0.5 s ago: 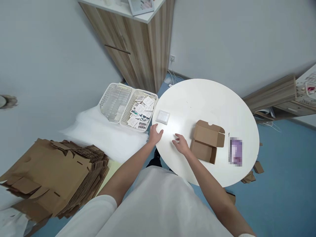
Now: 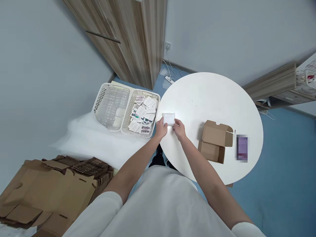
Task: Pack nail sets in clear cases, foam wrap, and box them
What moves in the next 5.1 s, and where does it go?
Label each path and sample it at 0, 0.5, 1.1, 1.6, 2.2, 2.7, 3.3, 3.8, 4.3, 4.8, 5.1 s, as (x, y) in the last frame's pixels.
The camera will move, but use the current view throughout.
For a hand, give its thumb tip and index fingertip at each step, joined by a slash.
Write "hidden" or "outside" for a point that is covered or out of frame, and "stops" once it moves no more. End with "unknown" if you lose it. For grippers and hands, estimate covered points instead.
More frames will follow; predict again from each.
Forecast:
brown cardboard mailer box: (214, 144) (214, 144) (214, 144) (214, 144) (214, 144) (214, 144) (214, 146) (211, 152) (209, 152) (213, 153) (214, 152)
white foam-wrapped packet: (169, 119) (176, 130) (216, 148) (212, 151) (212, 150) (212, 150) (212, 150) hidden hidden hidden hidden
left hand: (167, 124)/(164, 118) (171, 132)/(170, 128) (210, 151)/(209, 145) (209, 159)/(210, 151) (206, 144)/(200, 141) (200, 133)/(198, 133) (202, 139)/(205, 135) (206, 151)/(198, 142) (202, 157)/(198, 150) (206, 164)/(207, 150) (204, 154)/(204, 151)
right hand: (175, 124)/(175, 120) (182, 135)/(182, 132) (221, 157)/(220, 152) (217, 159)/(215, 154) (228, 151)/(221, 148) (237, 141)/(226, 137) (232, 152)/(229, 139) (236, 155)/(226, 151) (225, 162)/(224, 155) (230, 168)/(228, 155) (237, 159)/(228, 151)

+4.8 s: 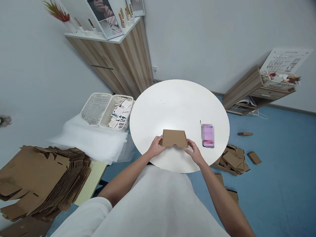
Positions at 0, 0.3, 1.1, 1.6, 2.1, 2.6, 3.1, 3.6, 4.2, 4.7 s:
brown cardboard mailer box: (175, 139) (175, 138) (174, 135) (173, 135) (172, 135) (172, 138) (168, 146) (169, 151) (206, 155) (266, 170)
left hand: (165, 147)/(166, 135) (163, 138)/(166, 137) (164, 137)/(165, 130) (161, 136)/(164, 131) (161, 132)/(160, 130) (162, 137)/(161, 134) (159, 151)/(159, 143) (161, 151)/(160, 142) (196, 158)/(194, 145) (256, 169)/(256, 157)
right hand: (186, 149)/(187, 139) (189, 139)/(186, 135) (187, 131)/(184, 133) (185, 131)/(183, 131) (185, 132)/(183, 131) (184, 138)/(183, 134) (177, 156)/(178, 152) (178, 158)/(183, 151) (216, 166)/(218, 160) (273, 185)/(275, 184)

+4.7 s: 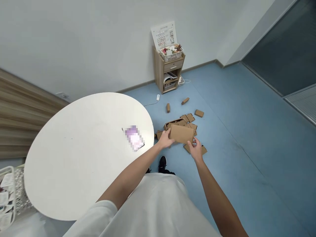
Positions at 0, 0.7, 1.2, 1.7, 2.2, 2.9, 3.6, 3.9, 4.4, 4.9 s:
card of pink press-on nails: hidden hidden hidden hidden hidden outside outside outside (72, 196) (79, 198)
left hand: (174, 141)/(172, 129) (139, 166)/(139, 158) (78, 209)/(80, 199) outside/(45, 229) outside (0, 209)/outside outside outside (65, 208)/(64, 194) (68, 205)/(76, 202)
right hand: (189, 142)/(193, 137) (155, 154)/(155, 149) (89, 194)/(95, 184) (57, 216)/(61, 209) outside outside/(10, 197) outside outside/(2, 209) (77, 194)/(81, 187) (82, 195)/(88, 191)

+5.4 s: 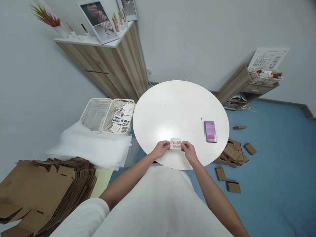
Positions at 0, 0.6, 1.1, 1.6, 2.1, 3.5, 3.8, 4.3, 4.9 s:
card of pink press-on nails: (176, 144) (178, 143) (172, 142) (153, 132) (143, 129) (141, 123) stops
left hand: (171, 146)/(173, 145) (173, 143)/(174, 137) (169, 148)/(169, 135) (150, 138)/(149, 127) (142, 133)/(140, 127) (139, 130)/(137, 122) (137, 134)/(136, 127) (116, 139)/(114, 133) (99, 129)/(95, 126)
right hand: (182, 144)/(181, 145) (182, 151)/(183, 139) (178, 148)/(178, 136) (158, 137)/(158, 128) (147, 133)/(147, 125) (143, 127)/(146, 122) (147, 129)/(148, 126) (132, 135)/(133, 134) (104, 125)/(103, 120)

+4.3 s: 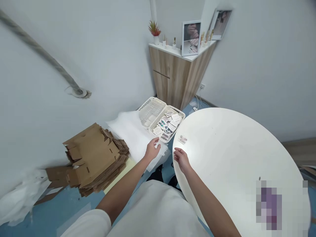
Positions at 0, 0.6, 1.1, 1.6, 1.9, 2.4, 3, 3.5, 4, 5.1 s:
clear hinged plastic case: hidden hidden (150, 123) (151, 123) (151, 119) (154, 123) (194, 157) (226, 195) (225, 194) (232, 199)
left hand: (159, 145)/(159, 139) (148, 126)/(145, 122) (150, 128)/(147, 122) (149, 127)/(149, 125) (147, 124)/(148, 122) (150, 122)/(152, 121) (188, 154)/(188, 153) (218, 193)/(214, 187) (217, 205)/(221, 178) (230, 210)/(228, 188)
right hand: (175, 152)/(175, 150) (154, 126)/(154, 120) (153, 121)/(153, 122) (153, 119)/(153, 121) (155, 117)/(156, 114) (157, 120)/(160, 118) (204, 159)/(202, 157) (236, 209)/(237, 199) (233, 208)/(233, 205) (234, 213)/(239, 205)

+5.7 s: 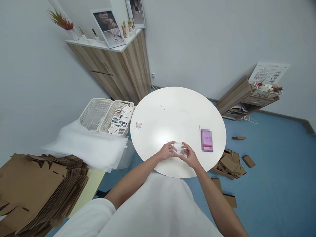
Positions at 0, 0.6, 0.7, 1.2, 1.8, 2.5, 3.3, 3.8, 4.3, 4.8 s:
clear hinged plastic case: (180, 149) (180, 149) (180, 148) (179, 149) (178, 146) (176, 147) (175, 146) (176, 146) (175, 146) (171, 143)
left hand: (178, 157)/(176, 143) (179, 157)/(180, 144) (179, 156)/(180, 143) (174, 152)/(173, 147) (173, 153)/(172, 150) (171, 153)/(171, 150) (170, 155)/(170, 149) (170, 157)/(169, 150) (156, 147)/(154, 141) (132, 132)/(135, 127)
right hand: (180, 157)/(182, 149) (181, 155)/(183, 148) (182, 154)/(183, 146) (183, 147)/(182, 143) (185, 136)/(184, 137) (181, 156)/(182, 150) (180, 157)/(181, 150) (179, 159)/(181, 152) (175, 152)/(177, 145) (147, 135)/(150, 130)

